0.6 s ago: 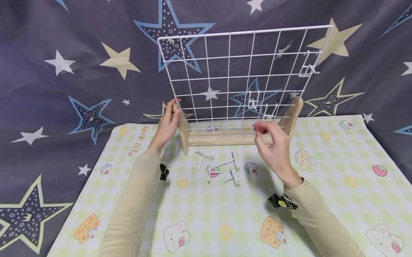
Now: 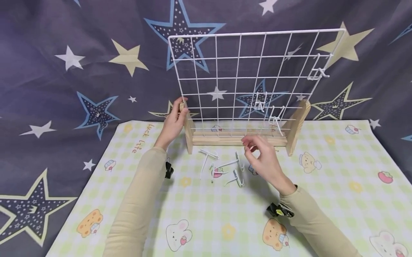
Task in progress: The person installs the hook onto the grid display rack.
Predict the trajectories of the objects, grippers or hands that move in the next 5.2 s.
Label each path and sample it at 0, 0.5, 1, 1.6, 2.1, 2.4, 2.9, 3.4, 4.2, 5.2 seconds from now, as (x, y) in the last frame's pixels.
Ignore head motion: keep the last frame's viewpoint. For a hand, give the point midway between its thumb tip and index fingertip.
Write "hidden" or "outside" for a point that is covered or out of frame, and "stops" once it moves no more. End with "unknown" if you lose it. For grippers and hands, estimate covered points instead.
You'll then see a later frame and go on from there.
long white wire hook: (237, 161) (237, 161) (228, 164) (234, 167) (236, 160) (237, 155) (239, 156) (239, 156) stops
right hand: (239, 145) (225, 164) (223, 167) (223, 161) (229, 155) (232, 151) (235, 152) (235, 155) stops

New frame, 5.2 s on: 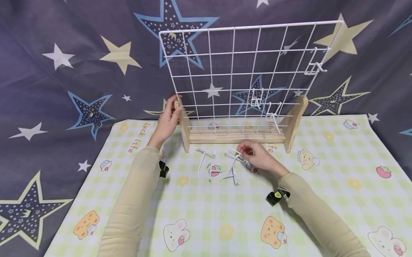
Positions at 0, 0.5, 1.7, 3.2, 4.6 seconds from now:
long white wire hook: (235, 158) (236, 152) (235, 130) (236, 113) (237, 116)
right hand: (234, 153) (235, 149) (236, 128) (237, 112) (238, 122)

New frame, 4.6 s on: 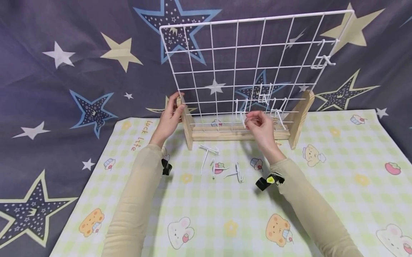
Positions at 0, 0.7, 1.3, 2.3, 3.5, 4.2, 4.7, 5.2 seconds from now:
white wire hook: (237, 173) (237, 173) (237, 173) (237, 173) (240, 165) (241, 157) (241, 159) (243, 161)
right hand: (241, 119) (241, 129) (239, 131) (223, 155) (231, 159) (236, 154) (234, 158) (235, 157)

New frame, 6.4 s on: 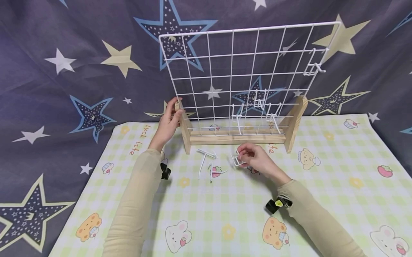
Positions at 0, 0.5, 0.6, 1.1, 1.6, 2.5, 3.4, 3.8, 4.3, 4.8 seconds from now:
white wire hook: (239, 159) (234, 158) (232, 158) (220, 152) (216, 143) (220, 122) (223, 105) (222, 102) (220, 100) (220, 104)
right hand: (234, 154) (228, 155) (226, 155) (219, 150) (215, 143) (219, 121) (222, 104) (221, 101) (219, 98) (220, 105)

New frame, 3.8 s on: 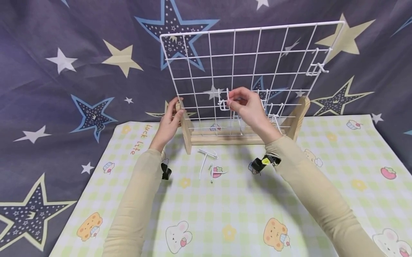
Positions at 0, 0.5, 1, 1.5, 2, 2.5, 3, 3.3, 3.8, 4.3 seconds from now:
right hand: (222, 101) (220, 98) (221, 105) (223, 116) (220, 124) (215, 138) (209, 153) (209, 157) (210, 164) (214, 172)

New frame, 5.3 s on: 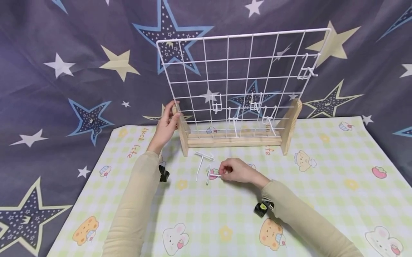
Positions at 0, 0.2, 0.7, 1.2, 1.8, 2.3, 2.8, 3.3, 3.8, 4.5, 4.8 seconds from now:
white wire hook: (210, 175) (212, 174) (218, 175) (215, 167) (211, 162) (209, 154) (206, 145) (202, 138) (197, 128) (199, 118) (199, 117)
right hand: (216, 176) (218, 174) (218, 170) (216, 162) (213, 158) (209, 152) (206, 143) (201, 136) (197, 126) (197, 119) (196, 117)

